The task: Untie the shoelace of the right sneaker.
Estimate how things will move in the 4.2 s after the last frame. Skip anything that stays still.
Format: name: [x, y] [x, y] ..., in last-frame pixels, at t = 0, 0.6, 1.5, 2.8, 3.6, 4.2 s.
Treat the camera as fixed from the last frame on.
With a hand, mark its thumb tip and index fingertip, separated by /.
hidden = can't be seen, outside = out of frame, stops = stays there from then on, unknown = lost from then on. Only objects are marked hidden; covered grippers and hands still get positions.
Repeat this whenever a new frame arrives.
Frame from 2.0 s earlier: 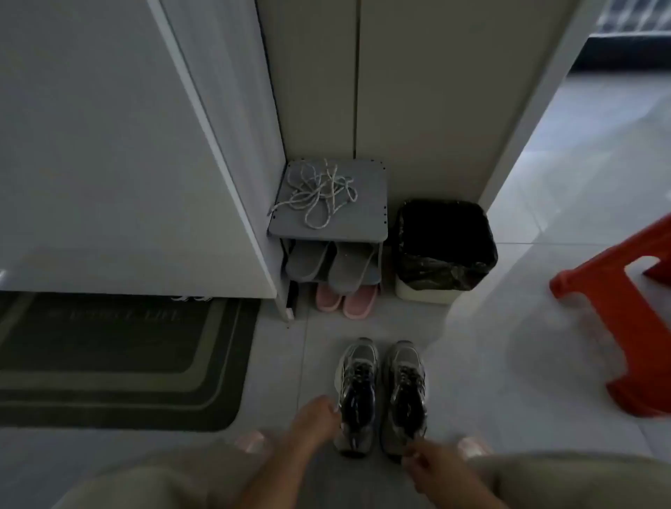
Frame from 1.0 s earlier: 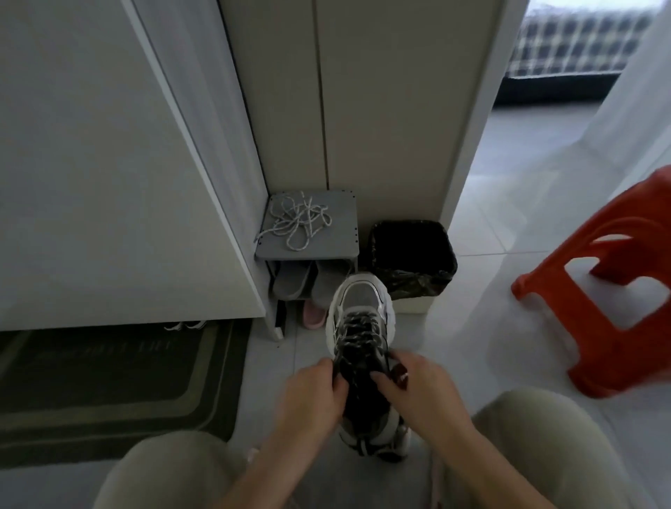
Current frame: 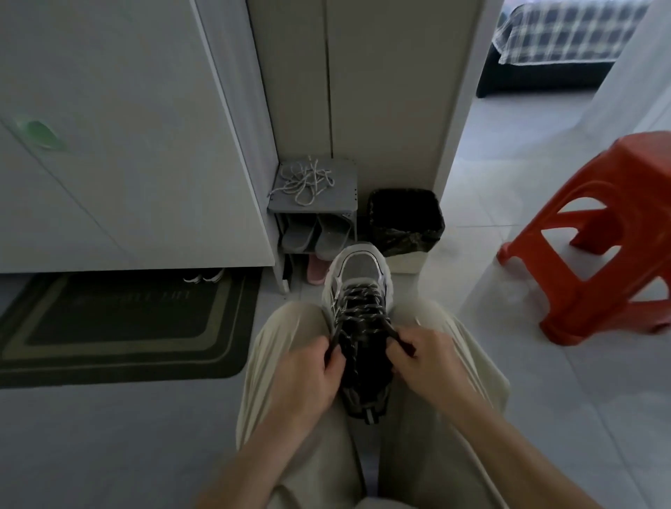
grey and black sneaker: [362, 331] [363, 331] [373, 329] [374, 339] [365, 327] [365, 328]
dark speckled shoelace: [362, 306] [367, 307] [376, 306] [388, 284] [372, 306] [366, 303]
left hand: [340, 344]/[327, 368] [352, 341]/[341, 344] [386, 310]/[386, 303] [393, 293]/[390, 287] [350, 321]/[349, 321] [352, 305]/[345, 302]
right hand: [389, 340]/[397, 360] [388, 323]/[382, 327] [393, 302]/[394, 308] [406, 252]/[403, 250] [406, 298]/[402, 309] [380, 305]/[379, 308]

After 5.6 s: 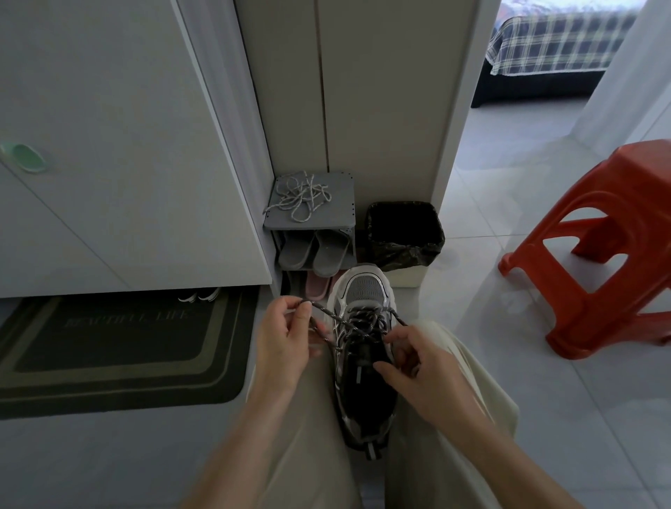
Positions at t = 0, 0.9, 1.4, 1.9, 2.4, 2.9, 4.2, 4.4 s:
dark speckled shoelace: [352, 321] [365, 326] [370, 317] [375, 319] [380, 319] [382, 318] [389, 313] [390, 314]
left hand: [306, 302]/[312, 307] [347, 334]/[347, 333] [354, 344]/[350, 343] [357, 353]/[348, 354] [353, 354]/[350, 353] [356, 366]/[347, 350] [357, 365]/[347, 326] [357, 368]/[348, 329]
right hand: [377, 363]/[385, 341] [386, 339]/[383, 337] [390, 311]/[389, 318] [403, 311]/[400, 318] [420, 304]/[415, 309] [410, 322]/[406, 330] [416, 325]/[412, 331] [424, 319]/[421, 330]

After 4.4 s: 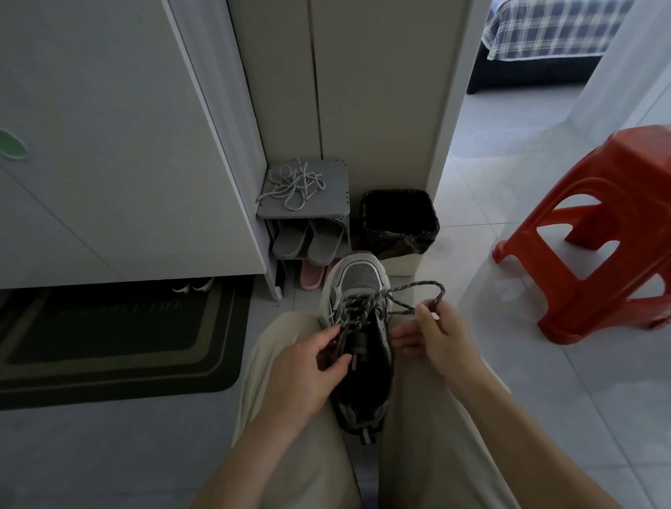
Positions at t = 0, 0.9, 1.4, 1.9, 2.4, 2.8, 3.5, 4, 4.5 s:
dark speckled shoelace: [384, 301] [361, 306] [372, 312] [368, 315] [360, 311] [361, 311] [359, 310] [355, 307] [350, 302]
left hand: [351, 354]/[341, 317] [339, 305]/[340, 311] [343, 323]/[344, 322] [330, 310]/[332, 315] [337, 317]/[336, 315] stops
right hand: [417, 305]/[414, 317] [380, 299]/[363, 284] [407, 306]/[408, 305] [394, 348]/[395, 345] [367, 352]/[383, 332] [367, 355]/[381, 329] [368, 354]/[382, 330] [368, 355]/[384, 330] [368, 356]/[383, 337]

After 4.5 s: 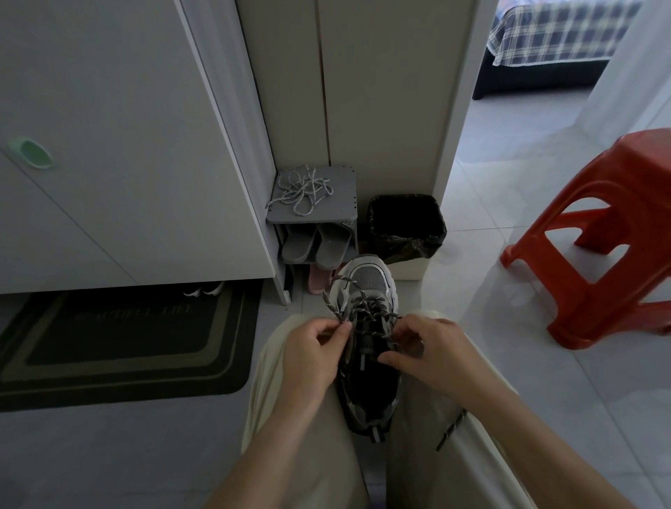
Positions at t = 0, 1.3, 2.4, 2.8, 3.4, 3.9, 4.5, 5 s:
dark speckled shoelace: [359, 304] [348, 302] [370, 313] [371, 310] [383, 312] stops
left hand: [345, 320]/[345, 322] [316, 301]/[319, 308] [361, 328]/[350, 317] [365, 343]/[353, 318] [364, 344]/[353, 321] [363, 345]/[353, 324] [363, 345]/[353, 321] [361, 345]/[351, 317]
right hand: [377, 356]/[391, 338] [377, 360]/[392, 339] [388, 319]/[387, 319] [392, 290]/[393, 297] [409, 285]/[406, 291] [421, 288]/[416, 296] [402, 300]/[401, 309] [391, 314]/[391, 313]

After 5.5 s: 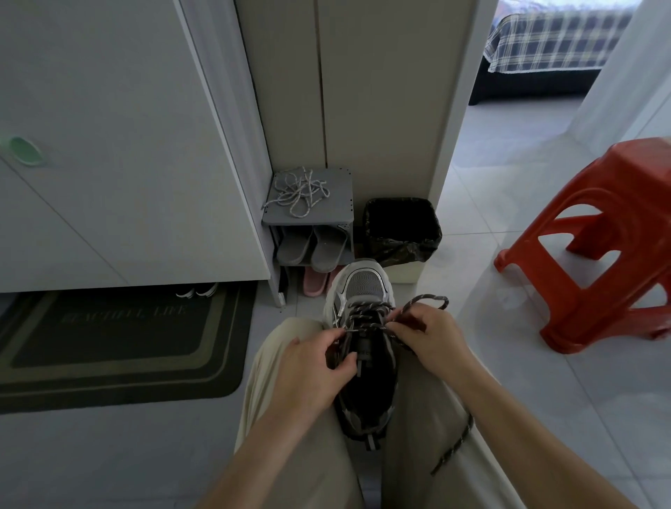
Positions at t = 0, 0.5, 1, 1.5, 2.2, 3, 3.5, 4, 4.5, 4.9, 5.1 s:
dark speckled shoelace: [383, 314] [388, 312] [387, 312] [373, 308] [368, 307] [365, 307] [363, 305] [360, 305] [357, 304] [349, 301] [349, 301]
left hand: [359, 349]/[349, 325] [354, 349]/[346, 320] [347, 323]/[346, 316] [342, 300]/[341, 301] [345, 301]/[339, 301] [345, 315]/[342, 320] [337, 307]/[337, 314] [330, 305]/[335, 315] [312, 294]/[319, 301] [323, 299]/[325, 307] [317, 297]/[321, 304]
right hand: [389, 323]/[388, 320] [398, 312]/[401, 319] [406, 310]/[413, 335] [387, 321]/[383, 318] [390, 331]/[381, 324] [381, 326]/[376, 318] [388, 332]/[383, 327] [391, 330]/[386, 323] [379, 325]/[374, 316] [369, 326]/[364, 316] [371, 325]/[368, 314]

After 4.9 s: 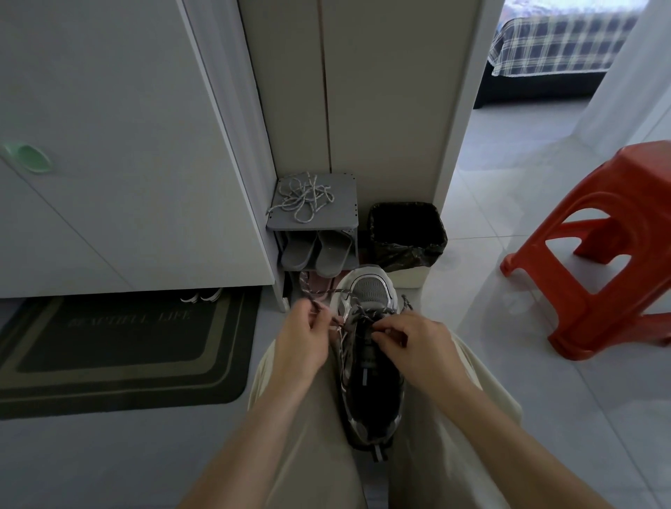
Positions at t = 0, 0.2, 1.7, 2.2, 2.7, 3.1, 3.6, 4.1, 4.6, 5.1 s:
dark speckled shoelace: [354, 309] [354, 309] [372, 319] [371, 319] [371, 318] [372, 318] [373, 318] [379, 314] [389, 310] [387, 314]
left hand: [329, 307]/[330, 315] [323, 304]/[326, 311] [363, 326]/[362, 329] [370, 333]/[358, 323] [371, 341]/[352, 312] [374, 342]/[353, 310] [374, 343]/[353, 311] [374, 340]/[356, 309] [371, 338]/[355, 309] [370, 337]/[355, 310]
right hand: [375, 334]/[370, 324] [377, 333]/[374, 322] [386, 327]/[389, 329] [383, 321]/[387, 323] [389, 306]/[392, 314] [395, 308]/[395, 311] [388, 321]/[388, 320] [384, 316]/[391, 321] [415, 279]/[417, 288] [414, 295]/[410, 302]

